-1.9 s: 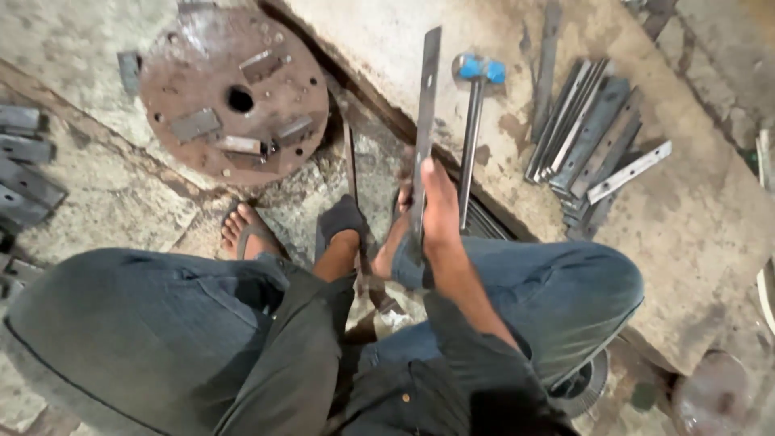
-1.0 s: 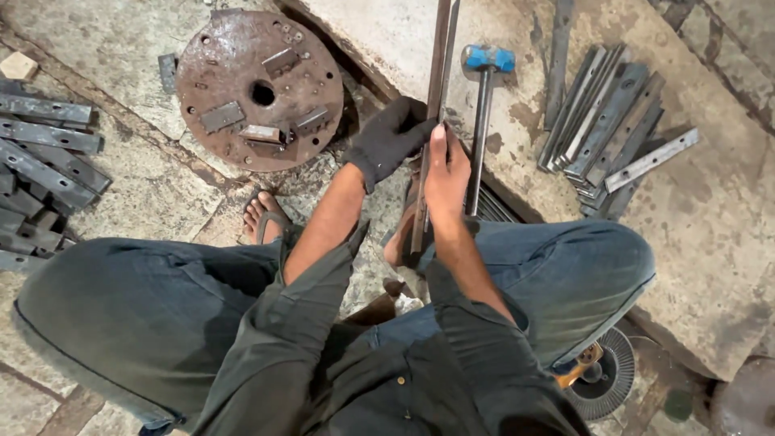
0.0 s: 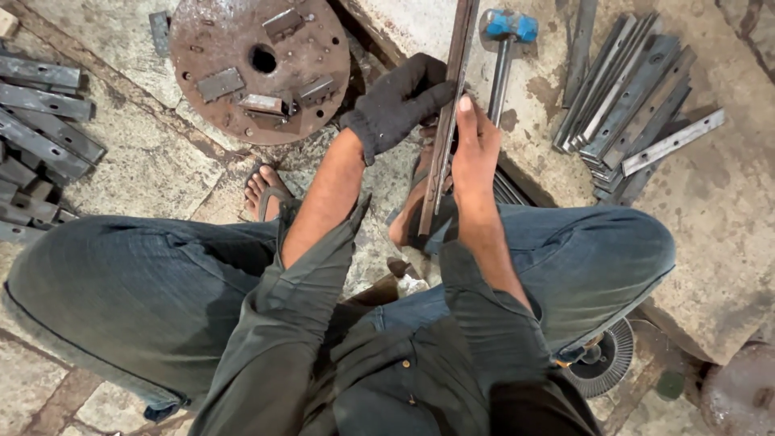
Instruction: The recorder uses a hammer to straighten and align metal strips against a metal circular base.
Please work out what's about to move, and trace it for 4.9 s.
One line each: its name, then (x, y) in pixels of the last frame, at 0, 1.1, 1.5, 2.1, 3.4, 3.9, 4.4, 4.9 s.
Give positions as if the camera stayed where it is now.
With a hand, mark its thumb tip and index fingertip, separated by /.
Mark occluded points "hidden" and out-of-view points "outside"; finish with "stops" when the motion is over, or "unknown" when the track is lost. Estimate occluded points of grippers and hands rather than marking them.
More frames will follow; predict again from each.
flat grey metal strip with holes: (455, 102) (462, 99) (457, 101) (454, 107) (446, 120) (468, 102) (446, 104) (449, 107)
long rusty straight metal bar: (447, 99) (453, 97) (448, 103) (446, 112) (438, 115) (424, 99) (437, 105) (440, 105)
left hand: (451, 90)/(443, 83) (455, 89)/(447, 78) (451, 89)/(439, 77) (447, 88)/(439, 86) (444, 99)/(436, 99) (427, 84)/(424, 85) (442, 89)/(434, 88) (444, 89)/(440, 56)
right hand: (467, 101)/(444, 102) (473, 107)/(446, 115) (467, 104)/(452, 129) (464, 103)/(455, 134) (449, 110)/(443, 139) (455, 109)/(469, 105) (448, 105)/(439, 125) (458, 103)/(441, 120)

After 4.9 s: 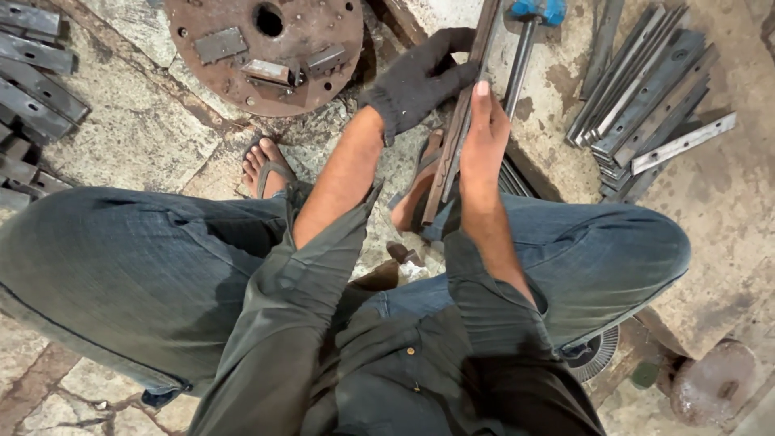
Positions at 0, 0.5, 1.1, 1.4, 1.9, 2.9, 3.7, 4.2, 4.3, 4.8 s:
flat grey metal strip with holes: (475, 90) (475, 90) (469, 92) (465, 90) (464, 90) (475, 85) (449, 86) (464, 58) (468, 56) (494, 29)
long rusty straight metal bar: (465, 87) (466, 88) (460, 89) (455, 87) (454, 92) (430, 85) (391, 180) (397, 184) (397, 184) hidden
blue-headed hammer with steel handle: (522, 58) (522, 58) (522, 58) (522, 58) (522, 58) (522, 58) (522, 58) (522, 58) (548, 57) (535, 37)
left hand: (473, 70)/(471, 32) (474, 74)/(471, 39) (470, 67)/(471, 45) (465, 63)/(466, 51) (463, 61)/(464, 54) (431, 107)/(422, 94) (382, 83)/(410, 110) (431, 115)/(426, 118) (437, 102)/(429, 110) (482, 46)/(453, 68)
right hand: (486, 87)/(463, 103) (485, 92)/(475, 119) (482, 91)/(470, 117) (475, 94)/(466, 119) (469, 95)/(459, 115) (452, 106)/(471, 92) (472, 97)/(456, 67) (510, 84)/(538, 64) (526, 95)/(559, 86) (526, 84)/(525, 98)

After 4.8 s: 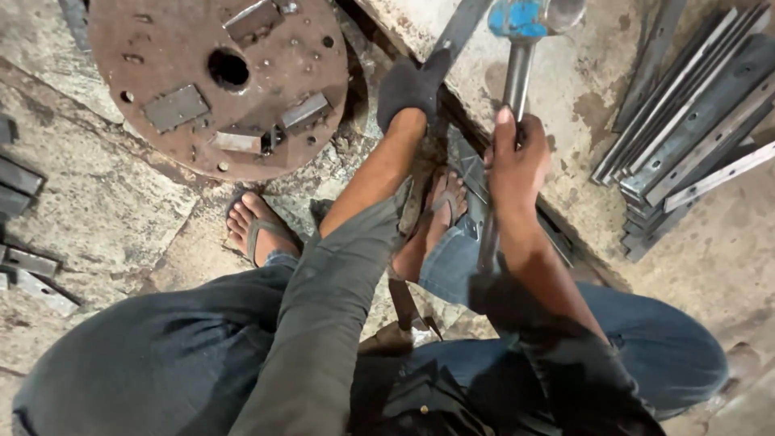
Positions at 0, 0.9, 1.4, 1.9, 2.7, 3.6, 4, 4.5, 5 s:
flat grey metal strip with holes: (461, 27) (451, 29) (444, 36) (442, 37) (451, 15) (454, 6) (436, 27) (436, 35) (428, 48)
blue-headed hammer with steel handle: (516, 87) (509, 35) (516, 6) outside (500, 32) outside outside outside (526, 43)
left hand: (448, 52)/(415, 76) (429, 66)/(416, 82) (407, 115)/(397, 134) (397, 124)/(386, 144) (437, 41)/(405, 75) (413, 82)/(398, 112) (401, 122)/(392, 149) (398, 129)/(387, 153) (412, 153)/(410, 157)
right hand: (506, 114)/(506, 124) (495, 57)/(497, 73) (510, 32)/(515, 42) outside/(512, 34) (499, 45)/(504, 71) outside/(515, 27) outside/(505, 23) outside/(491, 30) (512, 72)/(533, 63)

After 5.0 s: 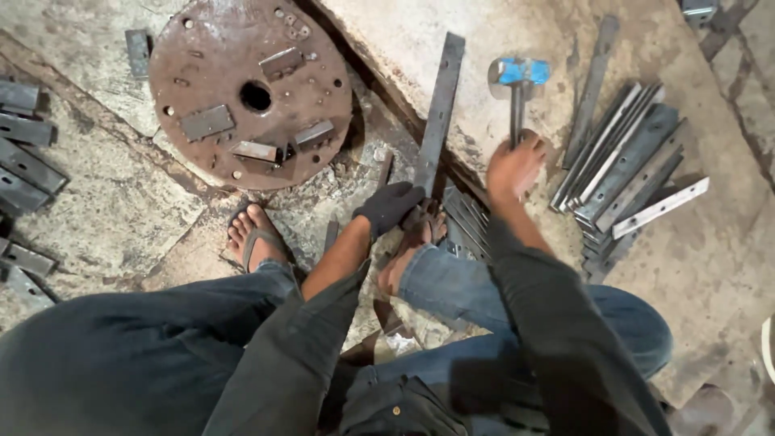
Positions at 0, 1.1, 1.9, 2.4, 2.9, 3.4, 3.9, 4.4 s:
flat grey metal strip with holes: (441, 111) (462, 162) (467, 186) (466, 188) (473, 186) (467, 196) (485, 185) (465, 194)
long rusty straight metal bar: (380, 200) (388, 213) (459, 184) (460, 189) (465, 192) (457, 195) (444, 190) (453, 192)
blue-headed hammer with steel handle: (517, 116) (529, 144) stops
left hand: (422, 191)/(419, 197) (394, 216)/(381, 204) (473, 166)/(461, 135) (478, 161)/(474, 116) (484, 163)/(479, 117) (472, 157)/(466, 119) (458, 147)/(450, 112) (463, 157)/(462, 126)
right hand: (506, 137)/(523, 132) (457, 208)/(447, 178) (473, 212)/(457, 197) (475, 207)/(460, 189) (479, 206)/(461, 195) (475, 206)/(456, 203) (477, 197)/(485, 183) (464, 205)/(468, 182)

